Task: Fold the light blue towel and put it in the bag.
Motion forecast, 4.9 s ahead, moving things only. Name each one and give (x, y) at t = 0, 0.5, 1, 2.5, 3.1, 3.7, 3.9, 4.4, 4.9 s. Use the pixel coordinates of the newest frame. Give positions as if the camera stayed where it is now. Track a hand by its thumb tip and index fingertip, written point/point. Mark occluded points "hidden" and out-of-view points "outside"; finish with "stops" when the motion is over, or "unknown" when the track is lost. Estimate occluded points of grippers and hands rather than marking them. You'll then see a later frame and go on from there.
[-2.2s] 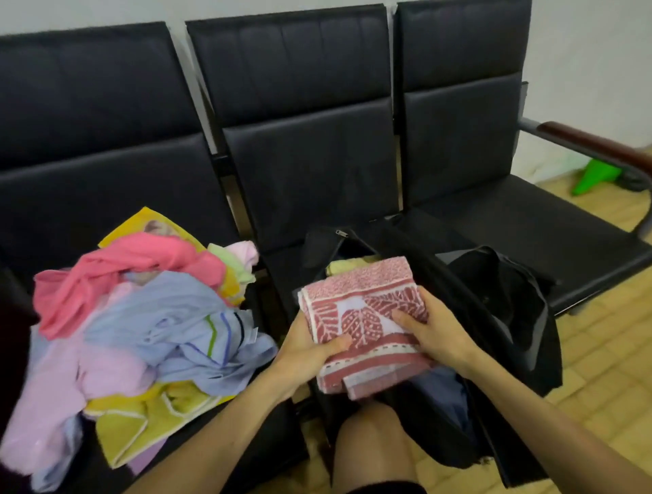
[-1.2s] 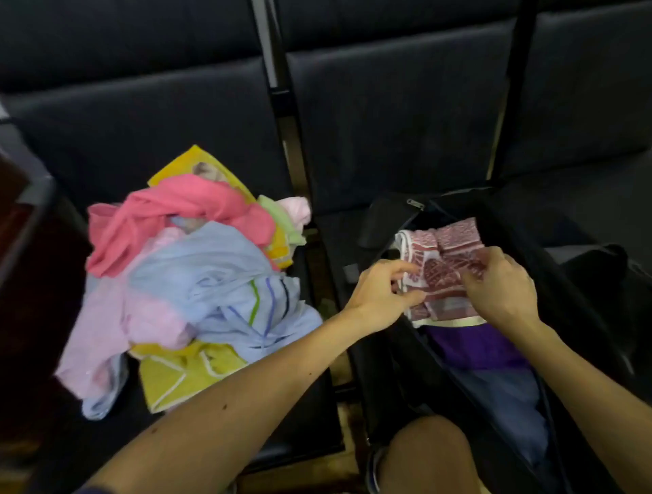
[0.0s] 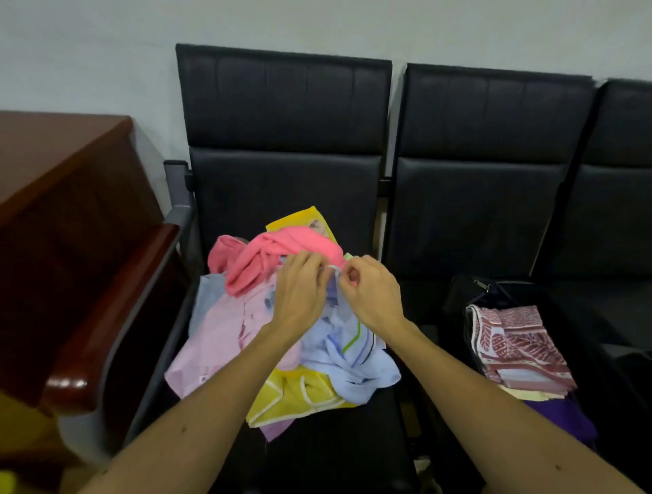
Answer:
light blue striped towel: (338, 331) (433, 294) outside hidden outside outside outside outside outside
left hand: (326, 267)/(325, 278) outside unknown
right hand: (344, 273)/(346, 282) outside unknown

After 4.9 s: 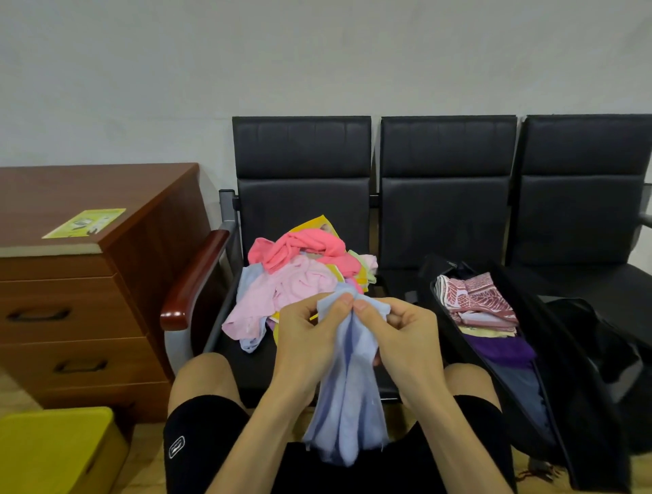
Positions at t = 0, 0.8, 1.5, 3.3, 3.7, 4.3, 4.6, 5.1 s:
light blue striped towel: (347, 375) (340, 356) (344, 305) (348, 335) (352, 334) (333, 320) (345, 320) (327, 308)
left hand: (345, 294)/(352, 307) (340, 262)/(338, 296) (279, 181)/(302, 196) unknown
right hand: (360, 302)/(358, 317) (368, 279)/(355, 277) (393, 205)/(390, 211) (368, 227)/(353, 210) (399, 212)/(381, 207) (379, 254)/(364, 260) (383, 242)/(381, 254) (363, 234)/(364, 223)

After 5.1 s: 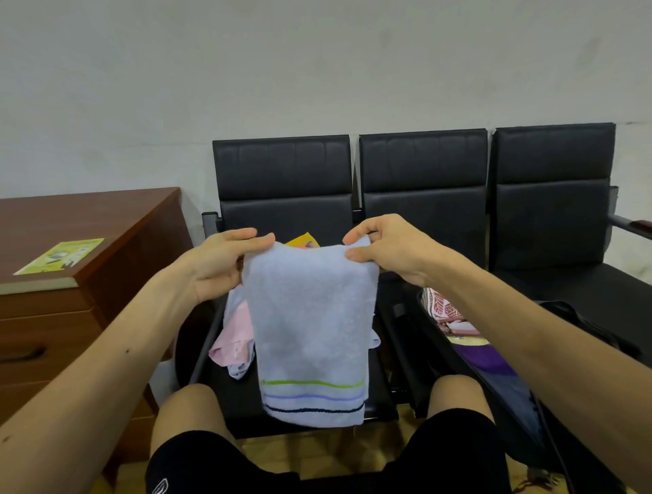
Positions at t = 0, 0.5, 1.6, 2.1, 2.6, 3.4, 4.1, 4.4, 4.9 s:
light blue striped towel: (311, 331) (315, 327) (313, 349) (341, 346) (391, 300) (475, 310) (481, 324) (476, 347) (496, 308)
black duffel bag: (520, 382) (520, 382) (520, 382) (520, 382) (520, 382) (520, 382) (520, 382) (520, 382) (526, 301)
left hand: (274, 241)/(268, 239) (280, 259)/(276, 247) (289, 230)/(292, 235) (281, 267)/(285, 275) (346, 277)/(374, 294) (439, 305)/(436, 274) (446, 335)/(448, 326) (483, 344)/(490, 334) (496, 305)/(499, 304)
right hand: (342, 254)/(342, 243) (348, 260)/(349, 247) (326, 367)/(319, 343) (350, 331)/(333, 307) (409, 276)/(396, 272) (490, 322)/(491, 298) (488, 299)/(488, 295) (465, 308)/(466, 307) (518, 311)/(538, 304)

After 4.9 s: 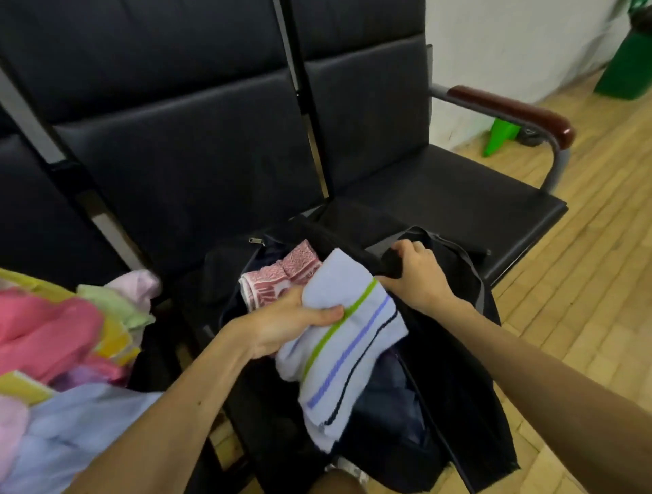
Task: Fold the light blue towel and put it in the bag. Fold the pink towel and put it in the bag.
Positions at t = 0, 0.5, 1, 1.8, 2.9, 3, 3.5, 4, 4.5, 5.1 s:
light blue striped towel: (341, 341) (329, 324) (354, 308) (394, 271) (387, 273) (386, 273) (386, 256) stops
light pink towel: (10, 428) (10, 428) (10, 428) (10, 428) (10, 428) (10, 428) (10, 428) (10, 428) outside outside
black duffel bag: (392, 362) (398, 321) (388, 310) (378, 295) stops
left hand: (342, 312)/(346, 298) (326, 293)/(320, 288) (372, 277)/(364, 275) (373, 245)/(369, 208) (367, 258)/(366, 255) (358, 257)/(366, 256) (132, 389)/(137, 378) outside outside unknown
right hand: (373, 279)/(393, 255) (440, 190)/(456, 178) (427, 196)/(436, 191) (439, 205)/(433, 191) (383, 261)/(383, 234) (380, 260)/(377, 233) (151, 408)/(154, 349) (4, 476)/(6, 435) outside unknown

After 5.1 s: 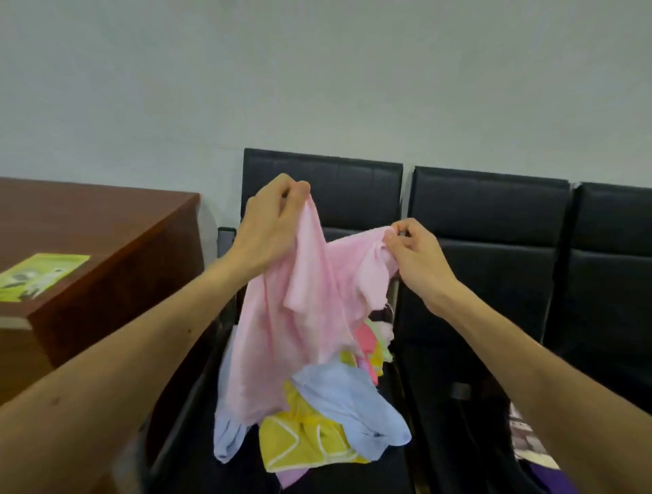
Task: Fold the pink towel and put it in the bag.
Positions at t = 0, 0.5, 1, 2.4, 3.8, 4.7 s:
light pink towel: (301, 300) (408, 407) (573, 435) (485, 483) outside outside
left hand: (302, 181)/(297, 206) (423, 183)/(389, 215) (463, 219)/(482, 227) (479, 395)/(434, 380) outside/(282, 459) (313, 430)/(322, 431)
right hand: (386, 230)/(383, 239) (501, 136)/(481, 160) (583, 108)/(575, 157) (493, 192)/(501, 217) (540, 469)/(519, 472) (442, 442)/(433, 453)

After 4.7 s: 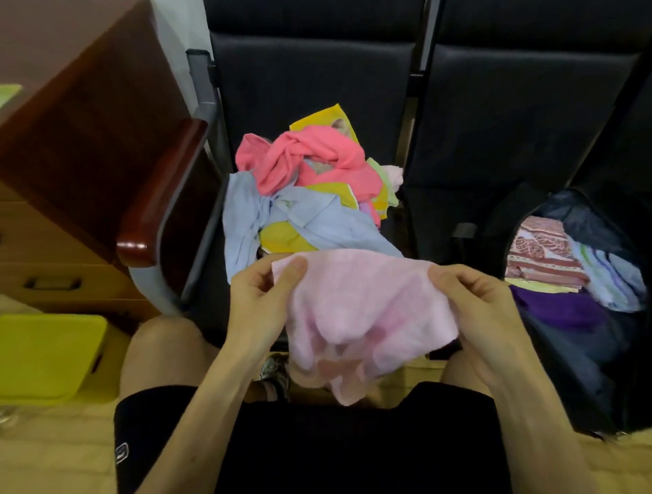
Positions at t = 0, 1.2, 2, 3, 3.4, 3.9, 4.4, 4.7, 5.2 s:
light pink towel: (362, 316) (356, 341) (340, 312) (353, 305) (363, 302) (389, 283) (389, 292) (363, 311) (335, 316)
left hand: (297, 261)/(305, 261) (379, 313)/(390, 271) (291, 235)/(307, 241) (349, 179)/(373, 187) (296, 190)/(306, 203) (329, 263)/(374, 306) (348, 327)/(350, 325) (352, 285)/(369, 285) (341, 252)/(356, 257)
right hand: (429, 270)/(417, 279) (390, 267)/(394, 240) (426, 266)/(425, 265) (350, 332)/(353, 311) (418, 295)/(374, 255) (482, 184)/(430, 173) (502, 200)/(482, 190) (456, 245)/(449, 257) (388, 281)/(356, 281)

